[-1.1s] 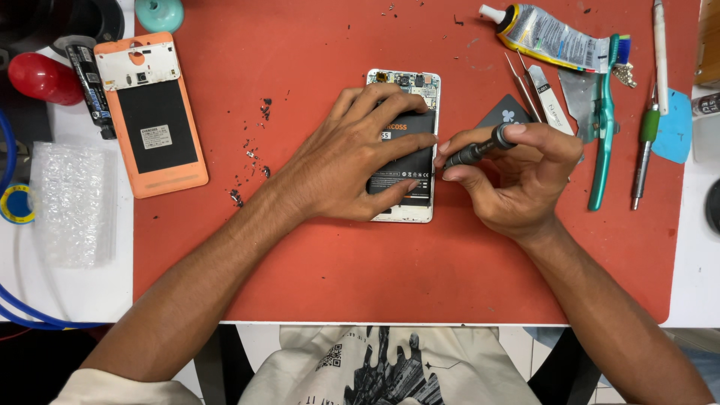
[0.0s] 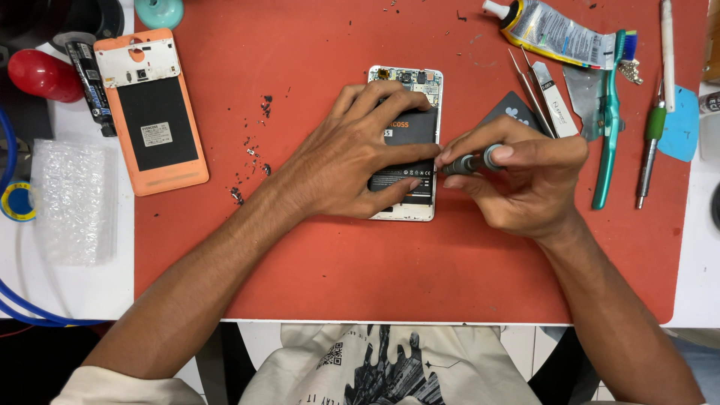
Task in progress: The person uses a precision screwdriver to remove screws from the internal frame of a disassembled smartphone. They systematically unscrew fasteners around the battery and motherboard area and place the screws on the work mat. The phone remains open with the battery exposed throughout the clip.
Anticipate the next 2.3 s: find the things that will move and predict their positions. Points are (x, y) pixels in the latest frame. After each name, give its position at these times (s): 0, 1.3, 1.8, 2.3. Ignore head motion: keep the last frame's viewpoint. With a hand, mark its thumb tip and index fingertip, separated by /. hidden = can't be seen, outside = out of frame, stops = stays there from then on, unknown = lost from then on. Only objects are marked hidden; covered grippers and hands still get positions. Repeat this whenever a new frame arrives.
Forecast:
left hand: (416, 182)/(440, 155) (409, 157)/(425, 105) (406, 163)/(425, 105) (406, 164)/(424, 103)
right hand: (446, 180)/(509, 155) (455, 172)/(498, 156) (464, 165)/(504, 153) (462, 170)/(504, 152)

